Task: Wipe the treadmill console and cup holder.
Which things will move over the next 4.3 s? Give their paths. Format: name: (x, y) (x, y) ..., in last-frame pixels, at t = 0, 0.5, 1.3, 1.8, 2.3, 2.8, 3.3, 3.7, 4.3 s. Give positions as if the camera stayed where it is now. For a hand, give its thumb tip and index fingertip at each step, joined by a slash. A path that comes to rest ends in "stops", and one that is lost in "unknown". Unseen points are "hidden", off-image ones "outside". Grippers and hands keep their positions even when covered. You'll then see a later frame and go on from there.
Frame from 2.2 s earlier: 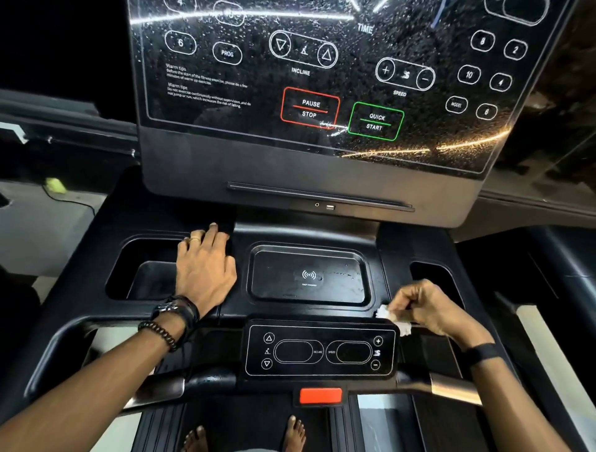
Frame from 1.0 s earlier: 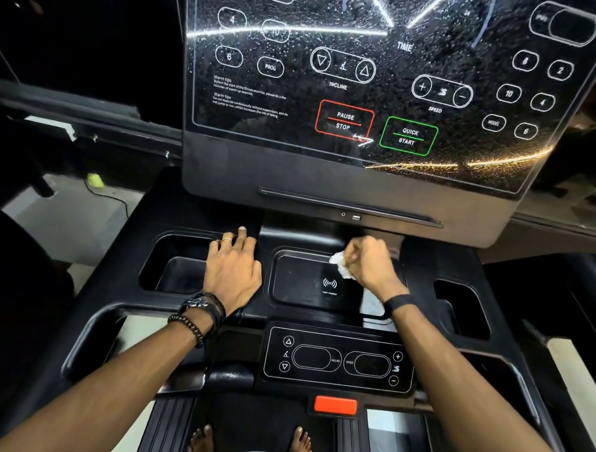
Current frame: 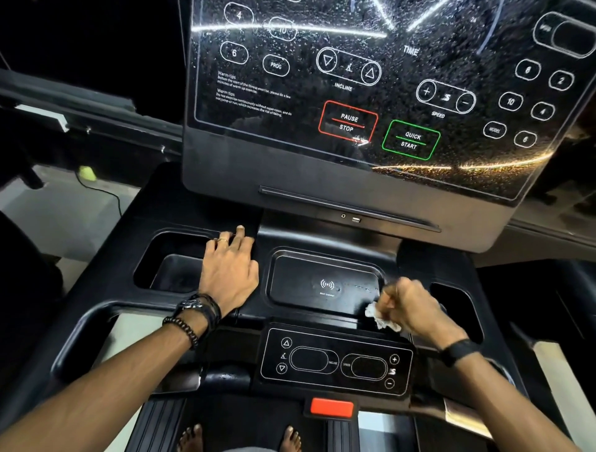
crumpled white wipe: (380, 317) (358, 285) (330, 294) (334, 288) (338, 282) (317, 278) (326, 312) (281, 311) (245, 317)
left hand: (249, 265)/(241, 256) (250, 265)/(242, 255) (250, 265)/(242, 256) (250, 263)/(241, 254) (250, 264)/(242, 255) (250, 263)/(242, 254) (250, 262)/(243, 251) (249, 261)/(244, 248) (235, 257)/(239, 248)
right hand: (393, 314)/(380, 318) (371, 286)/(364, 293) (350, 300)/(342, 302) (348, 304)/(342, 306) (351, 277)/(348, 282) (325, 276)/(322, 277) (330, 308)/(325, 309) (293, 313)/(290, 315) (245, 318)/(253, 310)

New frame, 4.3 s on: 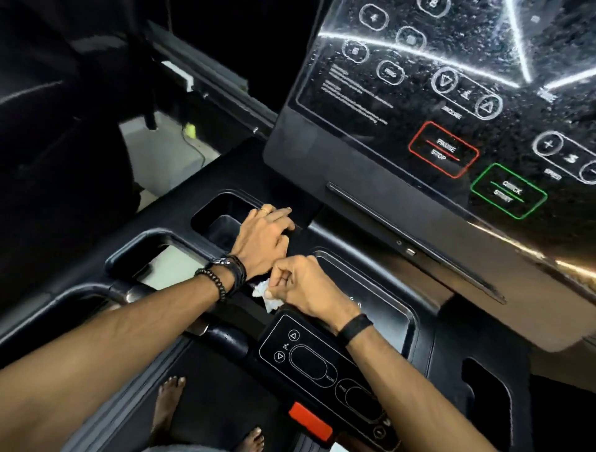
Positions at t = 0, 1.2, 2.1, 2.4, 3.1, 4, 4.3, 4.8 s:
crumpled white wipe: (266, 295) (186, 256) (170, 222) (229, 269) (264, 239) (249, 248) (286, 245) (287, 221)
left hand: (280, 239)/(287, 232) (144, 213)/(148, 207) (152, 207)/(145, 212) (155, 206)/(151, 211) (171, 197)/(154, 202) (177, 199)/(163, 199) stops
right hand: (266, 296)/(276, 292) (188, 254)/(192, 251) (180, 221)/(177, 222) (234, 269)/(235, 271) (264, 242)/(262, 246) (254, 248)/(252, 252) (292, 241)/(283, 240) (301, 232)/(289, 224)

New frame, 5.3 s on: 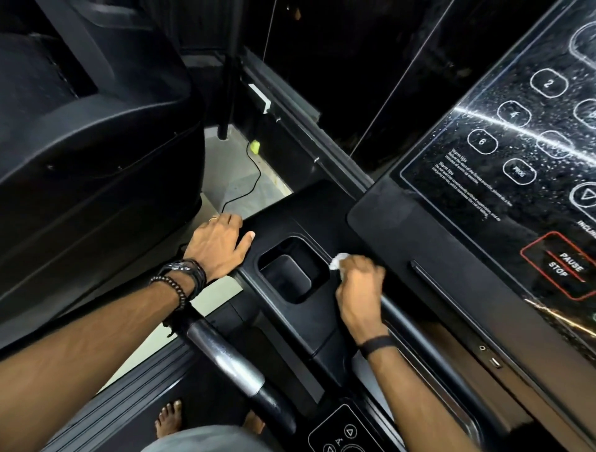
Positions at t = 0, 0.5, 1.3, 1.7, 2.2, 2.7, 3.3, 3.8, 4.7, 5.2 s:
crumpled white wipe: (338, 262) (343, 257) (346, 241) (341, 238) (323, 229) (311, 227) (342, 214) (348, 206) (309, 198) (314, 211)
left hand: (249, 233)/(236, 230) (249, 232)/(236, 231) (248, 232)/(236, 230) (251, 233)/(237, 229) (250, 235)/(237, 231) (259, 235)/(260, 220) (259, 231)/(261, 218) (260, 231)/(258, 219) (255, 226)/(253, 218) (253, 228)/(250, 219)
right hand: (348, 290)/(333, 278) (326, 268)/(336, 280) (319, 251)/(348, 257) (321, 257)/(349, 263) (299, 252)/(321, 246) (287, 243)/(309, 238) (321, 224)/(338, 222) (324, 202)/(340, 216) (304, 201)/(306, 206) (306, 215)/(310, 221)

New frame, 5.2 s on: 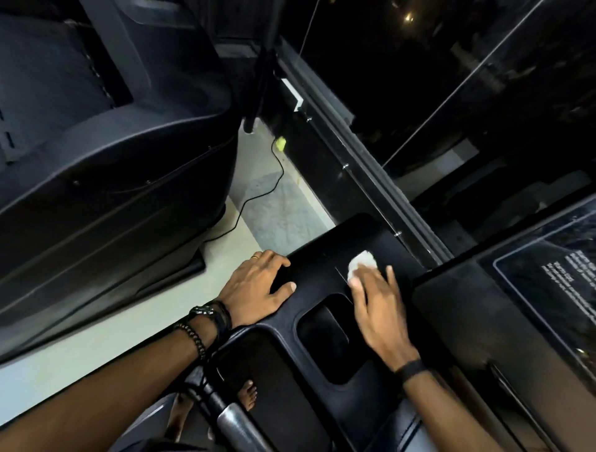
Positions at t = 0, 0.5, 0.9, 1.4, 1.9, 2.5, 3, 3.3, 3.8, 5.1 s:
crumpled white wipe: (361, 264) (387, 251) (399, 243) (376, 221) (350, 215) (324, 241) (343, 249) (321, 270) (333, 276) (309, 290)
left hand: (293, 282)/(288, 264) (293, 283)/(288, 264) (293, 282)/(287, 263) (293, 282)/(288, 264) (292, 279)/(286, 265) (291, 278)/(285, 265) (288, 275)/(282, 264) (287, 275)/(281, 264) (285, 271)/(282, 265) (234, 303)/(233, 289)
right hand: (354, 272)/(354, 271) (361, 253)/(374, 260) (364, 240)/(382, 247) (344, 219)/(356, 229) (323, 209)/(335, 226) (334, 206)/(318, 242) (345, 232)/(328, 250) (328, 290)/(317, 270) (329, 301)/(328, 271) (305, 317)/(301, 286)

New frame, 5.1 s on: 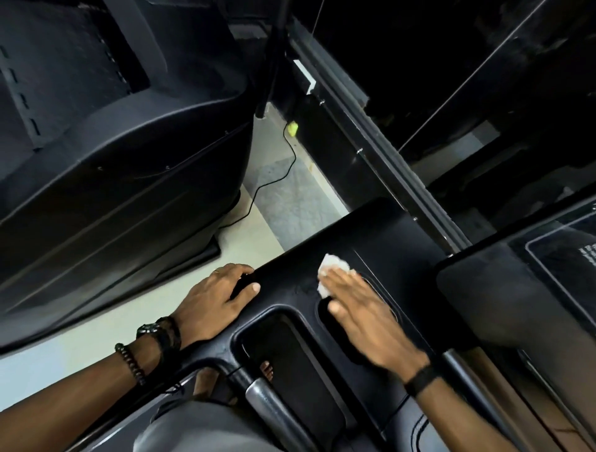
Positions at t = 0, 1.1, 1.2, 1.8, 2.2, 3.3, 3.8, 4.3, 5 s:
crumpled white wipe: (331, 273) (282, 253) (280, 268) (288, 257) (272, 279) (266, 282) (208, 304) (175, 325) (250, 296)
left hand: (257, 285)/(254, 272) (252, 281)/(251, 277) (240, 287)/(239, 283) (223, 290)/(222, 292) (211, 290)/(221, 291) (206, 292)/(218, 286) (151, 332)/(159, 334) stops
right hand: (328, 299)/(322, 269) (260, 279)/(266, 267) (276, 293)/(270, 278) (279, 237)/(281, 258) (268, 279)/(256, 285) (235, 316)/(246, 281) (188, 316)/(212, 296) (160, 352)/(183, 319) (244, 329)/(243, 292)

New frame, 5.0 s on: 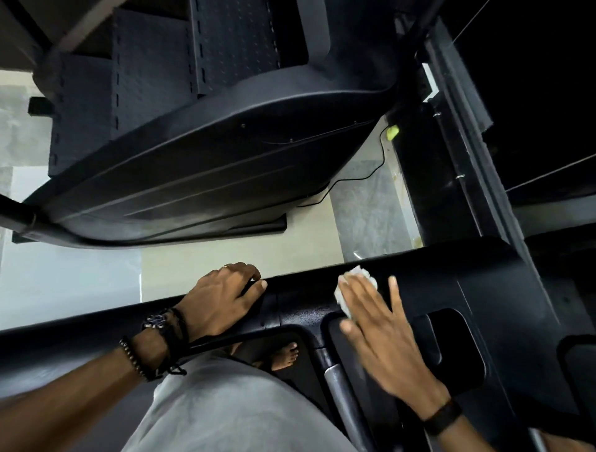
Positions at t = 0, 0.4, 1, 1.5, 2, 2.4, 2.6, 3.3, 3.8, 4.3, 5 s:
crumpled white wipe: (354, 287) (340, 286) hidden hidden (419, 256) (424, 363) (411, 335) (426, 365) (426, 378) (436, 384) (463, 373)
left hand: (264, 283)/(260, 285) (264, 279)/(259, 286) (266, 281)/(261, 285) (283, 276)/(276, 281) (339, 271)/(331, 268) (391, 270)/(384, 257) (412, 279)/(401, 260) (412, 281)/(400, 259) (410, 281)/(401, 259) (416, 283)/(401, 258) (420, 284)/(400, 257)
right hand: (344, 314)/(343, 280) (325, 316)/(324, 283) (321, 239)/(321, 269) (360, 239)/(363, 272) (392, 257)/(384, 254) (392, 371)/(424, 348) (406, 319)/(394, 336) (417, 357)/(401, 368) (450, 349)/(398, 361) (435, 389)/(424, 403) (440, 376)/(437, 361)

